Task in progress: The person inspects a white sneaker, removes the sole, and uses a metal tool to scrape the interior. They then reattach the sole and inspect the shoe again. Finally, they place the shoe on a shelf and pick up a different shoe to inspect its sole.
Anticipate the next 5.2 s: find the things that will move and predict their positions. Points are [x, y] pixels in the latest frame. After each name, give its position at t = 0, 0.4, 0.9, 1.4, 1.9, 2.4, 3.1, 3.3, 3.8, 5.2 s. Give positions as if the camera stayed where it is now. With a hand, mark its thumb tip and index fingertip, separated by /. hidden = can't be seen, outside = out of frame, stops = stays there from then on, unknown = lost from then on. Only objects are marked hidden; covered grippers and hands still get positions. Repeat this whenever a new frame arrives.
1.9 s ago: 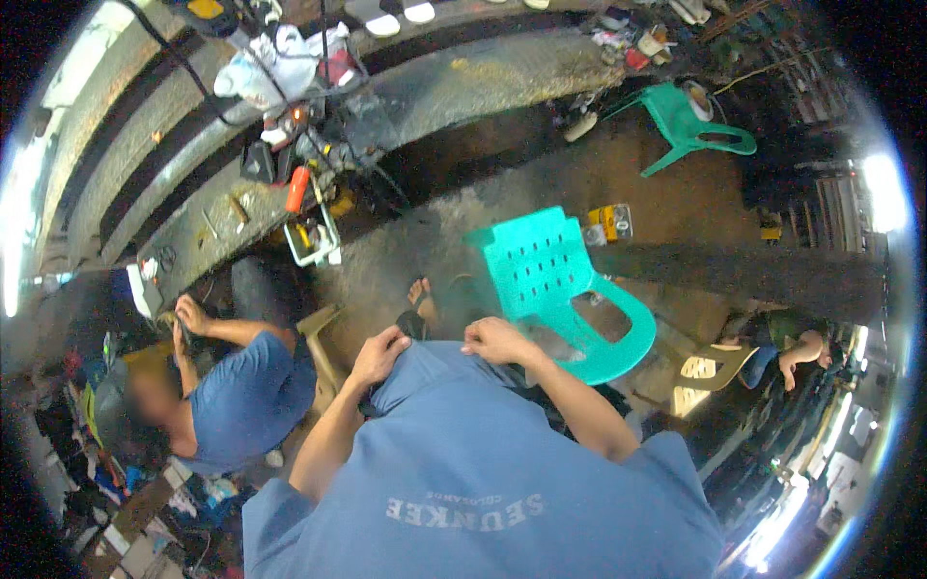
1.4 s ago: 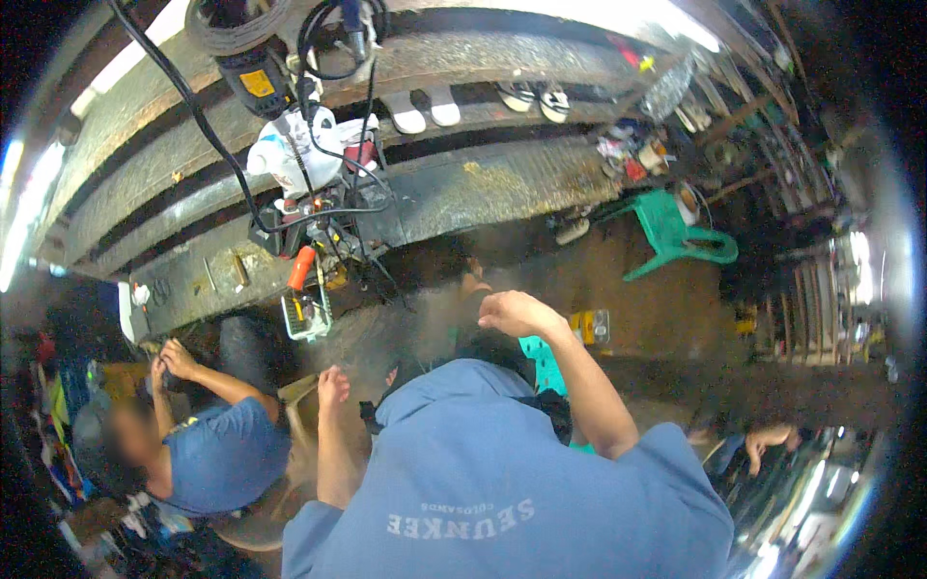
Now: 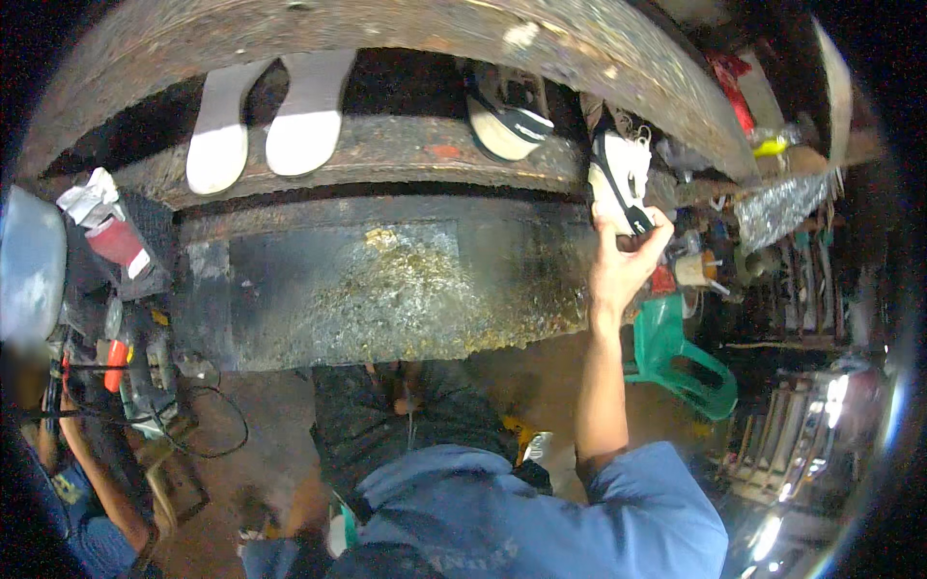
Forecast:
white sneaker with black trim: [620, 174] [598, 299] [450, 414] [412, 438] [406, 430] [368, 429] [358, 422] [363, 427] [364, 423] [357, 390]
left hand: [320, 434]/[330, 444] [266, 390]/[274, 401] [352, 365]/[392, 293] [335, 383]/[393, 336] [323, 376]/[380, 334] [281, 370]/[350, 324] [259, 402]/[297, 323] [264, 404]/[303, 328] [263, 404]/[307, 329] [363, 372]/[324, 311]
right hand: [600, 208]/[641, 208] [638, 346]/[633, 307] [503, 370]/[457, 360] [425, 436]/[445, 369] [402, 444]/[406, 382] [409, 448]/[416, 397] [404, 449]/[425, 399] [423, 442]/[429, 405] [432, 420]/[432, 409] [423, 404]/[435, 346]

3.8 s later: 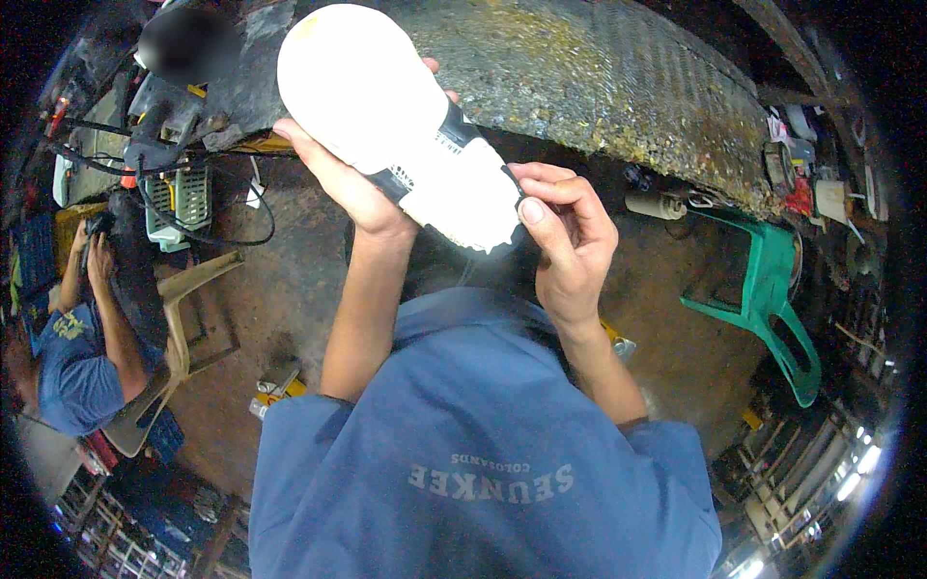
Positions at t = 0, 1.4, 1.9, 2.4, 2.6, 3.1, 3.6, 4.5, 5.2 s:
white sneaker with black trim: [398, 124] [451, 83] [427, 66] [407, 75] [410, 95] [366, 82] [349, 86] outside [494, 5]
left hand: [265, 135]/[360, 44] [427, 89]/[393, 43] [495, 149]/[355, 56] [465, 137]/[336, 75] [419, 128]/[352, 71] [310, 85]/[348, 63] [299, 85]/[333, 64] [523, 14]/outside [339, 270]/[336, 270]
right hand: [520, 208]/[524, 188] [510, 191]/[543, 114] [523, 160]/[548, 85] [507, 160]/[525, 83] [528, 175]/[527, 93] [616, 216]/[615, 202] [550, 358]/[548, 348] [518, 278]/[524, 271] [553, 253]/[558, 255]

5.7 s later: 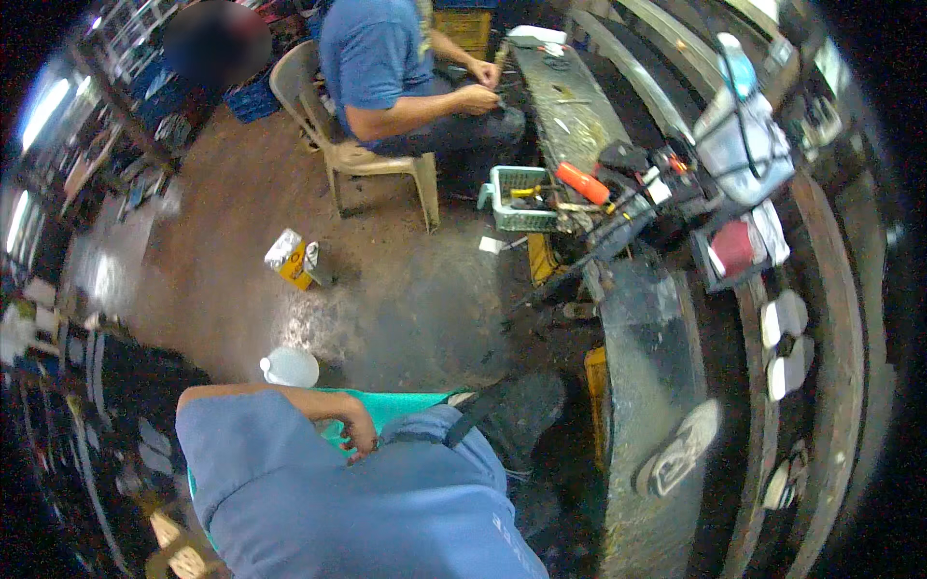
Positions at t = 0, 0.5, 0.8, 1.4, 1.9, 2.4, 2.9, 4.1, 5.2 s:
left hand: [352, 457]/[350, 461] [363, 477]/[367, 482] [344, 472]/[348, 478] [340, 395]/[341, 390] [460, 400]/[450, 397] [479, 418]/[480, 407] [484, 432]/[477, 426] [328, 426]/[325, 428] [540, 459]/[538, 452]
right hand: [507, 554]/[506, 551] [513, 539]/[510, 534] [488, 551]/[487, 543] [474, 550]/[476, 546] [472, 549]/[474, 546] [482, 542]/[481, 542] [524, 541]/[520, 541] [445, 565]/[445, 563] [529, 456]/[532, 455]

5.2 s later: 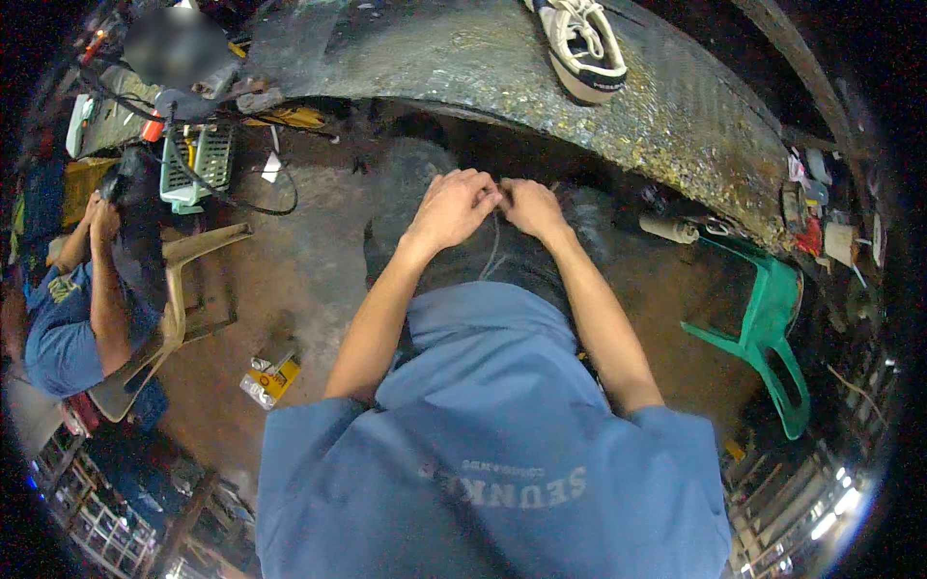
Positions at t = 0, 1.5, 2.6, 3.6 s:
left hand: [495, 199]/[487, 195] [503, 199]/[510, 189] [508, 168]/[511, 160] [495, 184]/[495, 173]
right hand: [498, 199]/[501, 192] [519, 191]/[509, 190] [509, 169]/[506, 168] [501, 177]/[496, 186]

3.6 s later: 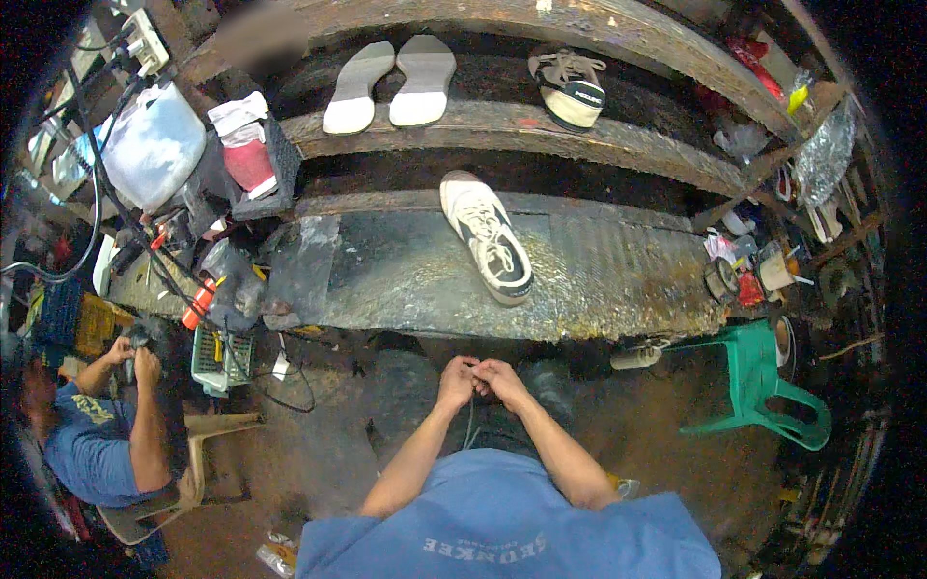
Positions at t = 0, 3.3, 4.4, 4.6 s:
white sneaker with black trim: [487, 236] [481, 233] [528, 264] [523, 268]
left hand: [473, 373]/[471, 364] [486, 389]/[487, 380] [364, 523]/[371, 430] unknown
right hand: [475, 368]/[472, 376] [474, 295]/[506, 262] [607, 325]/[570, 299] [605, 334]/[568, 304]

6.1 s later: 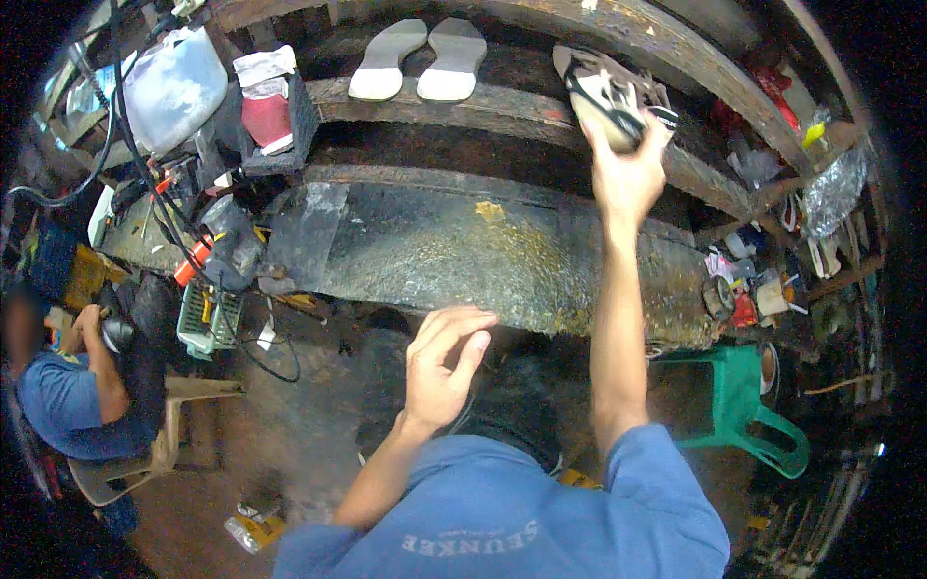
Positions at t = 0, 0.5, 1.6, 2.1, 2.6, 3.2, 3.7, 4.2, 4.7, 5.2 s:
white sneaker with black trim: [603, 101] [497, 264] [487, 227] [480, 240] stops
left hand: [478, 333]/[486, 316] [479, 302]/[473, 270] [458, 259]/[453, 254] [445, 257]/[438, 255] [441, 256]/[432, 258] [443, 264]/[441, 257] [462, 266]/[458, 260] [455, 265]/[449, 256] [450, 262]/[448, 257] [461, 261]/[456, 259]
right hand: [587, 126]/[637, 117] [509, 360]/[562, 319] [489, 304]/[521, 271] [480, 305]/[510, 263] [479, 303]/[513, 258] [732, 235]/[732, 234] [756, 248]/[755, 246] [747, 251]/[743, 248] [747, 264]/[744, 257] [648, 322]/[638, 316]

